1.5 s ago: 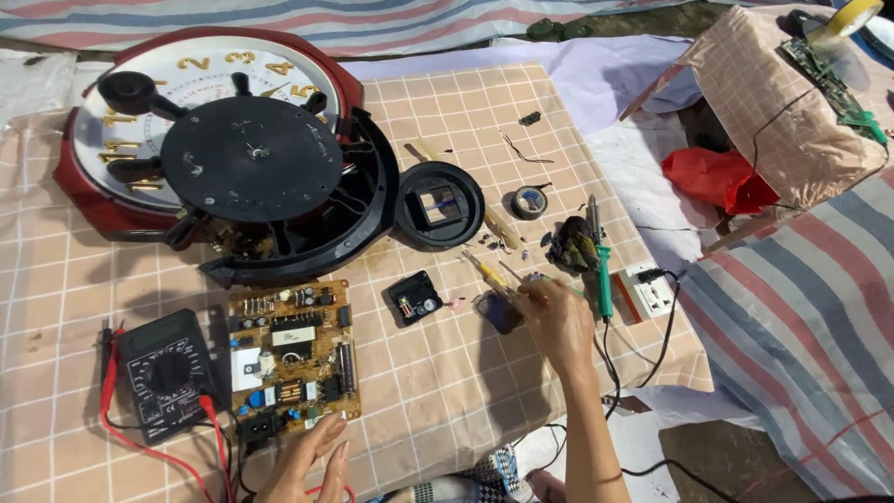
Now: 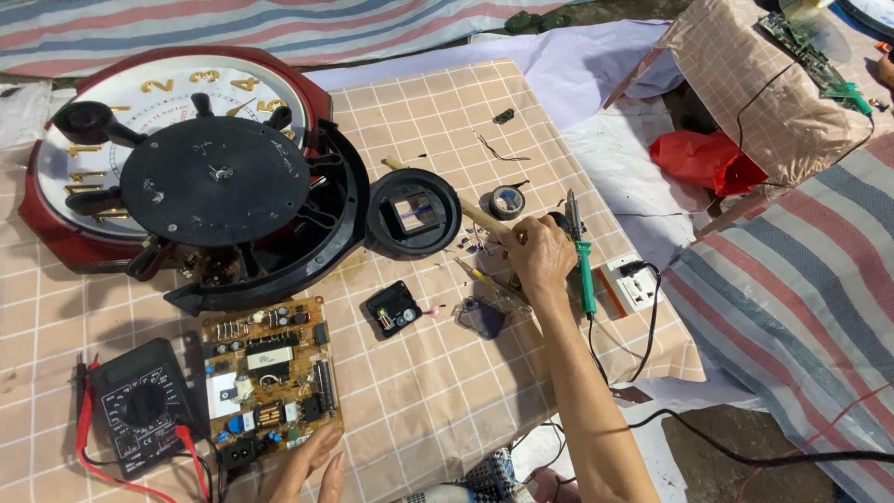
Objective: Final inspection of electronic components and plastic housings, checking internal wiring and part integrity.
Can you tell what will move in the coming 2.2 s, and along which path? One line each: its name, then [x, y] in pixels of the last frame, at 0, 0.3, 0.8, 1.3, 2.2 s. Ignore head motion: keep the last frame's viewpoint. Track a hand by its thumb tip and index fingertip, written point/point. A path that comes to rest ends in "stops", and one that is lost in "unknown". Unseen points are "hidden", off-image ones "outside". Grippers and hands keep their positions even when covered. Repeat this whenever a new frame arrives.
left hand: [340, 467]/[332, 421] [332, 471]/[326, 423] [342, 454]/[333, 420] [376, 391]/[377, 369] [370, 382]/[382, 367]
right hand: [502, 231]/[516, 235] [473, 223]/[473, 214] [477, 238]/[477, 231] [494, 191]/[486, 189] [479, 173]/[466, 173]

